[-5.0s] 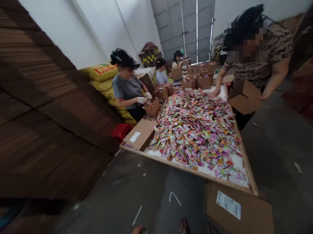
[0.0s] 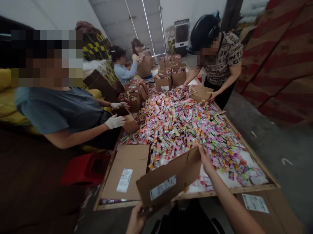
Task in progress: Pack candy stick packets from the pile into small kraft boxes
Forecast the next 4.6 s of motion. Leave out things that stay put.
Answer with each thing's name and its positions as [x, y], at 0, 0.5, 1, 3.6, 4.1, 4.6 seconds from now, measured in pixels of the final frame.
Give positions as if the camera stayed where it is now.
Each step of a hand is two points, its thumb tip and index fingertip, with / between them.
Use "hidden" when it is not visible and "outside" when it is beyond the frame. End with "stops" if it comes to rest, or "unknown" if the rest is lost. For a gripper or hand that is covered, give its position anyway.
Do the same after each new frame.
small kraft box with white label: [169, 179] [185, 175] [187, 178] [194, 178] hidden hidden
stack of flat kraft boxes: [127, 172] [127, 172] [127, 172] hidden [219, 134] [228, 144]
left hand: [151, 208]/[151, 204] [170, 187]/[173, 170] [174, 199]/[179, 182] unknown
right hand: [198, 146]/[196, 147] [223, 147]/[214, 145] [197, 166]/[198, 160] [176, 168]/[176, 161] unknown

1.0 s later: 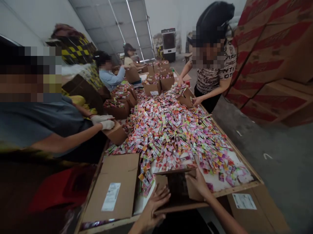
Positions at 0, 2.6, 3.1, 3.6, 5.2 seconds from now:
small kraft box with white label: [179, 190] [186, 189] hidden hidden [156, 197]
stack of flat kraft boxes: [114, 187] hidden [207, 139] [216, 148] [216, 148]
right hand: [188, 175]/[189, 168] [167, 179]/[167, 171] unknown

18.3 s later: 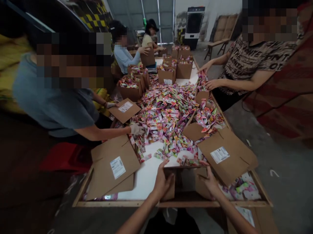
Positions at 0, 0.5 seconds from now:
left hand: [171, 174]/[167, 163] [178, 197]/[176, 182]
right hand: [200, 175]/[201, 162] [207, 183]/[205, 184]

